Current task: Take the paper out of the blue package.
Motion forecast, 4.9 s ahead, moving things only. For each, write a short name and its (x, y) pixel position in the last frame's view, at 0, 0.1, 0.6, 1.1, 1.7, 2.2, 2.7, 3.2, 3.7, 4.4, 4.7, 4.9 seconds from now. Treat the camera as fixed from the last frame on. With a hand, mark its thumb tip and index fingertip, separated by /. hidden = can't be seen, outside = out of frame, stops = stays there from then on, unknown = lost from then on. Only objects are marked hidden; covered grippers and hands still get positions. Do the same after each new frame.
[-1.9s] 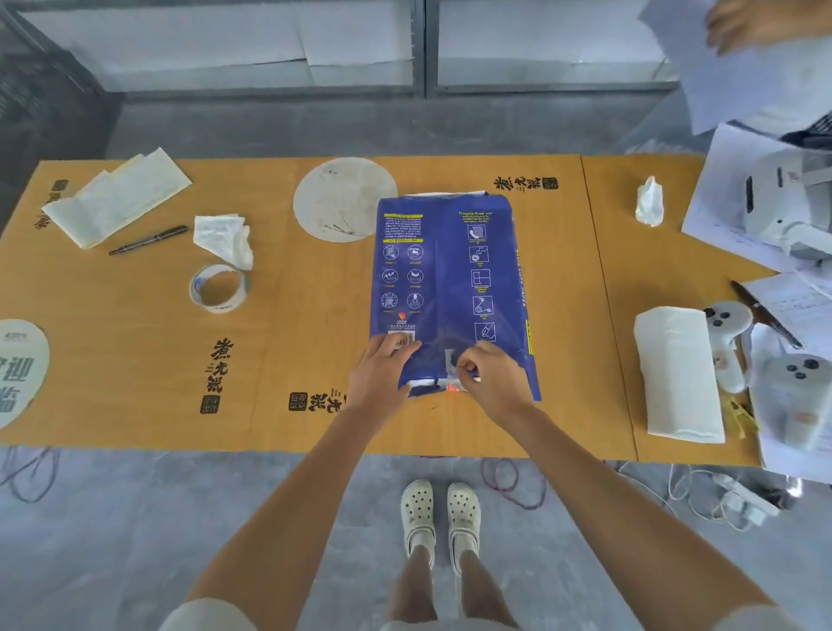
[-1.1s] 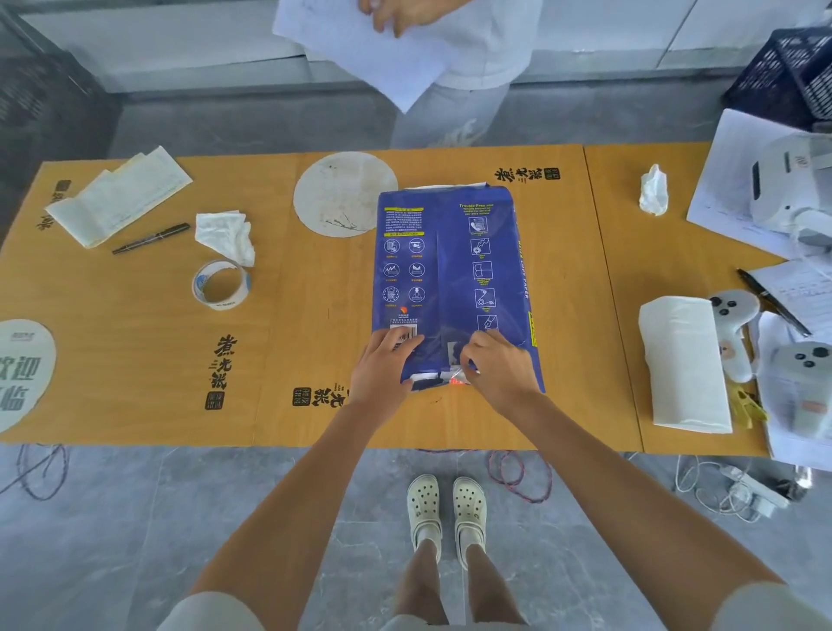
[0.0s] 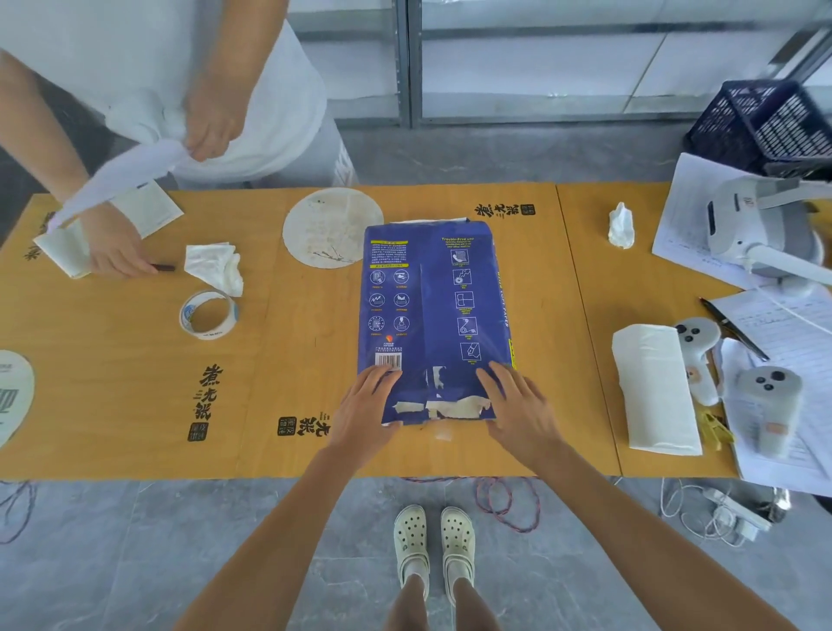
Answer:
stack of blank white paper: hidden hidden (435, 347) (435, 347) (435, 347) (433, 344) (433, 345) (433, 344) (433, 344) (435, 359) (437, 375) (436, 377)
left hand: (400, 412)/(396, 364) (389, 410)/(392, 365) (345, 381)/(334, 399) (339, 377)/(334, 374) (350, 385)/(368, 382) (352, 394)/(362, 403) (354, 389)/(358, 407) (360, 394)/(362, 411) (365, 389)/(364, 401) (365, 420)/(360, 437) (367, 459)/(364, 473) (367, 459)/(363, 465)
right hand: (496, 443)/(487, 388) (495, 441)/(491, 387) (533, 377)/(554, 400) (536, 371)/(535, 386) (534, 378)/(525, 377) (519, 392)/(509, 402) (516, 385)/(510, 394) (515, 383)/(514, 391) (511, 386)/(510, 391) (515, 423)/(513, 430) (515, 458)/(515, 463) (512, 460)/(513, 461)

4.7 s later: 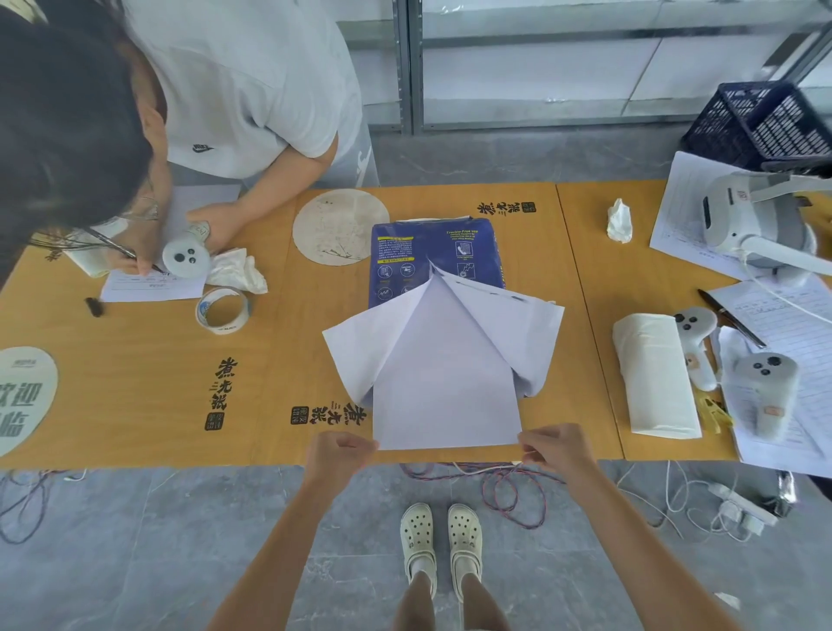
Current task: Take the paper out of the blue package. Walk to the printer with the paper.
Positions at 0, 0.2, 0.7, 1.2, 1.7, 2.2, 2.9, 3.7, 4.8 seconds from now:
stack of blank white paper: (443, 364) (443, 366) (443, 366) (446, 371) (454, 499) (435, 601) outside hidden hidden
left hand: (378, 444)/(375, 457) (378, 444)/(374, 449) (381, 410)/(383, 412) (387, 418)/(383, 409) (386, 589)/(380, 559) outside outside unknown
right hand: (520, 442)/(521, 447) (517, 443)/(519, 445) (514, 395)/(520, 400) (508, 407)/(511, 407) (543, 573)/(541, 564) outside outside unknown

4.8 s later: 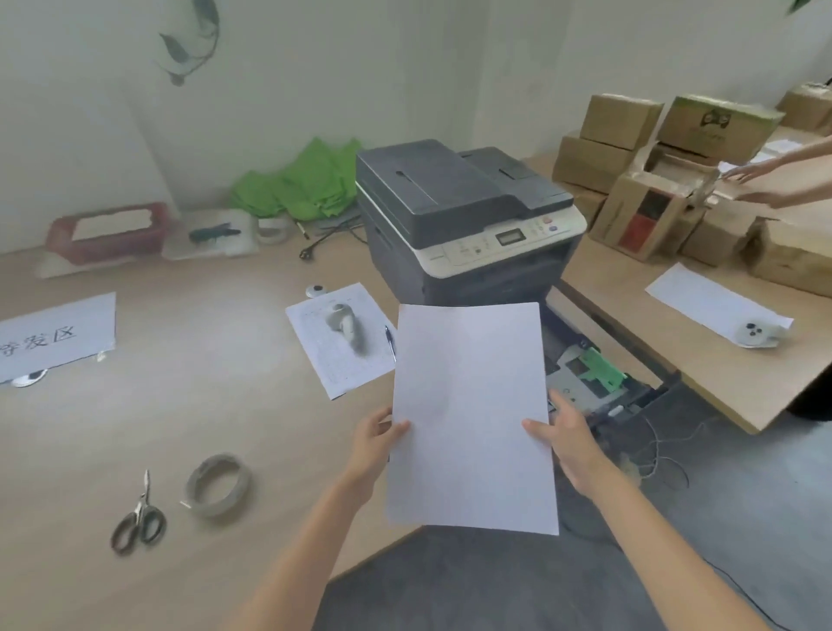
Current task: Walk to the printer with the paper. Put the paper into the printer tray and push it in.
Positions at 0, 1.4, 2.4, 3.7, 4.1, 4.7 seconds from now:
stack of blank white paper: (471, 412) (422, 338) (413, 359) (474, 287) (549, 261) (590, 319)
left hand: (410, 420)/(418, 407) (342, 376)/(361, 368) (346, 387)/(353, 373) (449, 313)/(445, 303) (520, 274)/(521, 260) (558, 323)/(555, 315)
right hand: (520, 419)/(521, 390) (473, 299)/(471, 292) (457, 342)/(453, 334) (532, 314)/(522, 305) (617, 296)/(591, 289) (617, 312)/(606, 300)

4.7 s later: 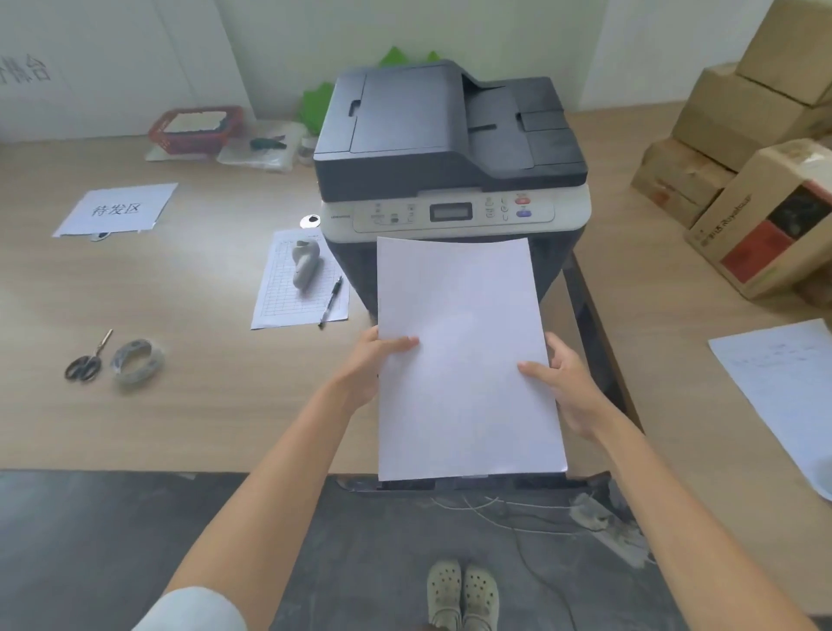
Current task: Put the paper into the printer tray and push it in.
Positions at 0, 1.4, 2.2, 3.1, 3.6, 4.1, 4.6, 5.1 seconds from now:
stack of blank white paper: (465, 354) (469, 373) stops
left hand: (419, 343)/(424, 332) (414, 361)/(420, 358) (414, 359)/(412, 354) (393, 373)/(399, 362) (402, 412)/(396, 401) (405, 414)/(399, 400) (400, 415)/(397, 401) (400, 415)/(404, 408)
right hand: (514, 359)/(516, 338) (508, 375)/(509, 360) (517, 375)/(513, 363) (550, 376)/(549, 368) (532, 415)/(539, 412) (531, 417)/(538, 420) stops

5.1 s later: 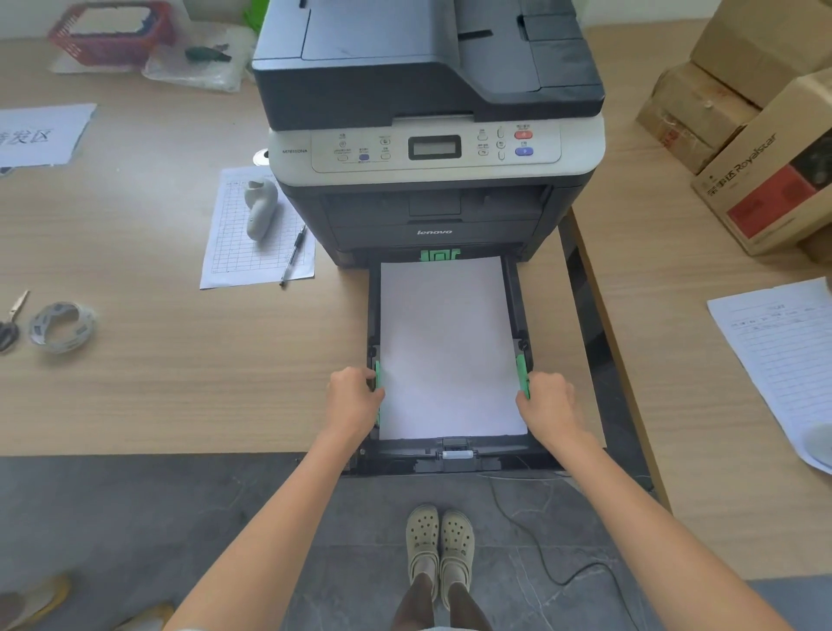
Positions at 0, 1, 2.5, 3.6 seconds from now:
stack of blank white paper: (449, 346) (449, 346) (445, 302) hidden
black printer paper tray: (450, 359) (448, 366) (444, 314) (437, 266)
left hand: (376, 388)/(380, 380) (360, 486)/(319, 439) (379, 396)/(303, 368) (378, 266)/(316, 248)
right hand: (523, 389)/(528, 394) (541, 482)/(571, 440) (506, 389)/(563, 379) (488, 259)/(536, 246)

